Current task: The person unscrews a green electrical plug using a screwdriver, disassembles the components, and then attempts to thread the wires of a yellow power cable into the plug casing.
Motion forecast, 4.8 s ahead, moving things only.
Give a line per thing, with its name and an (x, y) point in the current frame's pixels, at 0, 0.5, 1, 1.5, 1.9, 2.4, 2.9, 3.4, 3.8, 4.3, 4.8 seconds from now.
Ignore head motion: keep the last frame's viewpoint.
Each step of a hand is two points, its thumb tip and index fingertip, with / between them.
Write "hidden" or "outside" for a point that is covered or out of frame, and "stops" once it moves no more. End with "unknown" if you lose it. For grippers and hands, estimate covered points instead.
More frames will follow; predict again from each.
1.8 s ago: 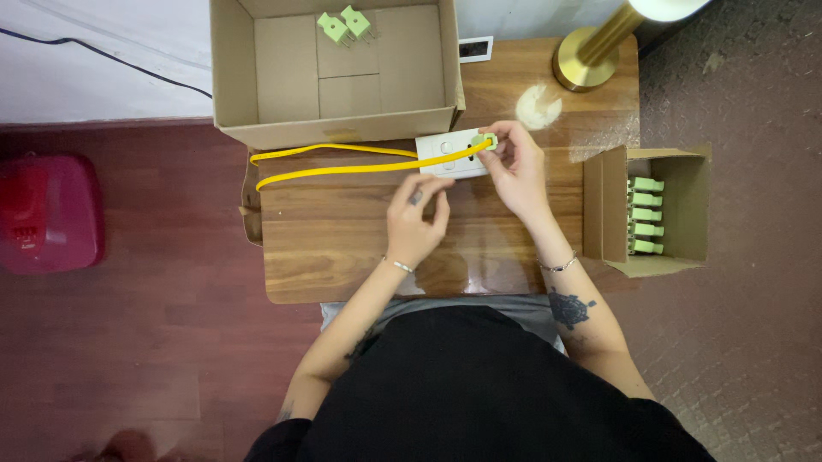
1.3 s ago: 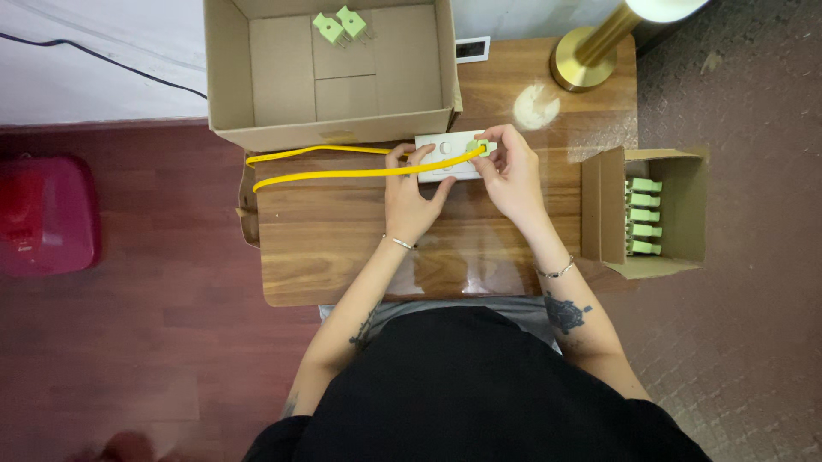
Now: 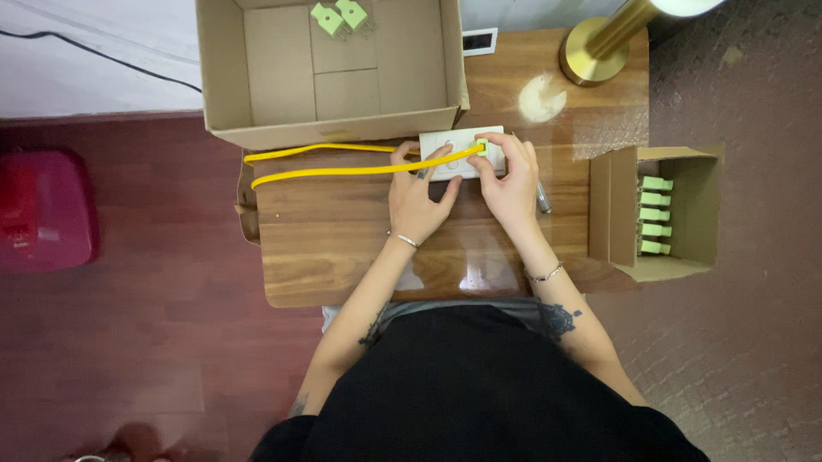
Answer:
left hand: (458, 180)/(451, 147) (456, 180)/(448, 148) (452, 164)/(444, 144) (443, 165)/(441, 146) (465, 184)/(444, 146) stops

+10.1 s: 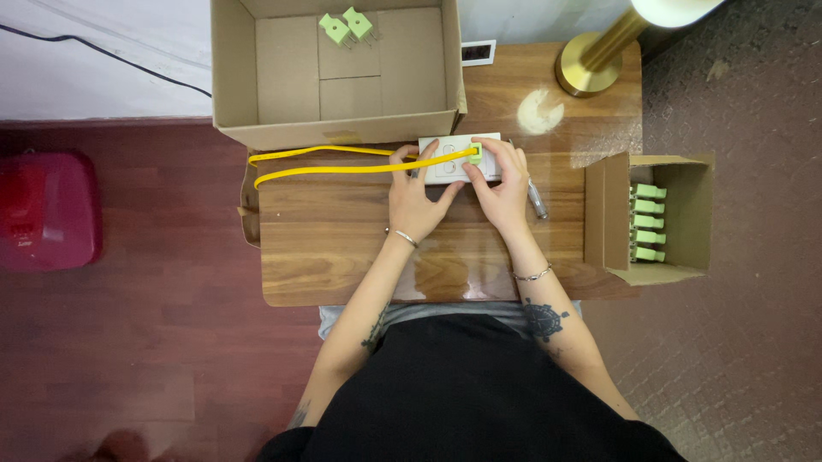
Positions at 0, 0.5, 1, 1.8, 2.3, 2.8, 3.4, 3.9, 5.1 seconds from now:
left hand: (461, 185)/(437, 143) (461, 186)/(437, 143) (461, 184)/(437, 142) (461, 185)/(437, 143) (461, 185)/(437, 142) (461, 185)/(437, 142) (463, 184)/(451, 150) stops

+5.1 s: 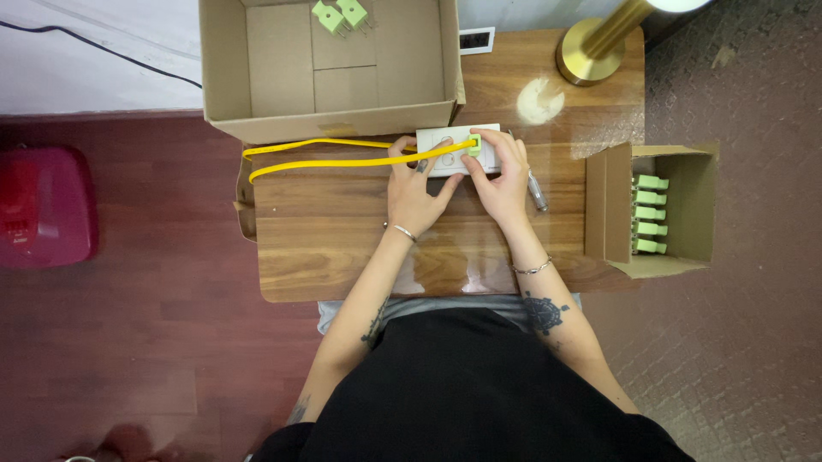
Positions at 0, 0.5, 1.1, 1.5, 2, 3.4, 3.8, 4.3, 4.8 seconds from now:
green electrical plug: (474, 144) (473, 144) (473, 144) (474, 144) (474, 144) (475, 145) (475, 146) (475, 147) (475, 182)
yellow power cable: (330, 163) (331, 164) (330, 164) (330, 162) (331, 163) (331, 163) (332, 164) (331, 170) (329, 185)
left hand: (462, 177)/(450, 142) (462, 176)/(451, 142) (462, 176)/(451, 142) (461, 176)/(451, 145) (450, 156)/(430, 144) (463, 165)/(447, 133) (464, 166)/(447, 133) (463, 166)/(447, 134) (455, 208)/(455, 204)
right hand: (464, 154)/(472, 131) (463, 154)/(473, 131) (463, 155)/(473, 132) (462, 155)/(472, 132) (463, 155)/(473, 132) (466, 158)/(466, 130) (466, 156)/(465, 137) (469, 151)/(467, 131) (468, 190)/(472, 169)

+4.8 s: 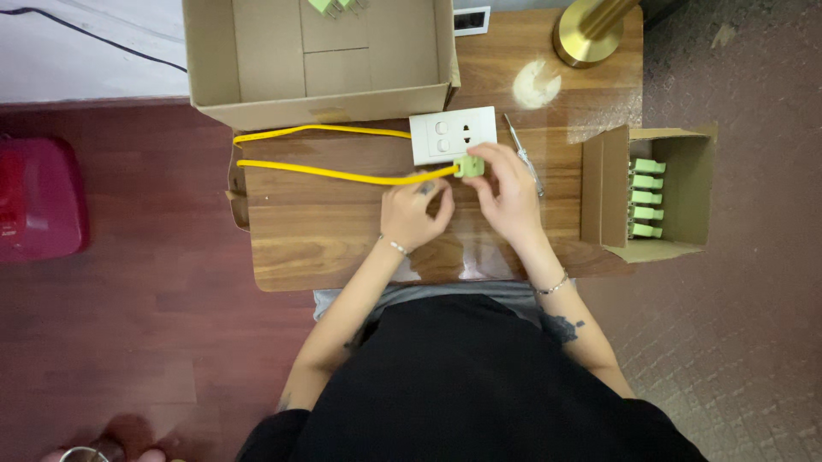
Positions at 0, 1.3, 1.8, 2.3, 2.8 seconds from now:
green electrical plug: (470, 167) (459, 191) stops
clear-handled screwdriver: (524, 157) (523, 156) (541, 153) (482, 174) (472, 172)
right hand: (464, 176)/(468, 154) (520, 178)/(539, 174) (543, 161)/(552, 155) (479, 179)/(488, 169) (469, 174)/(488, 173)

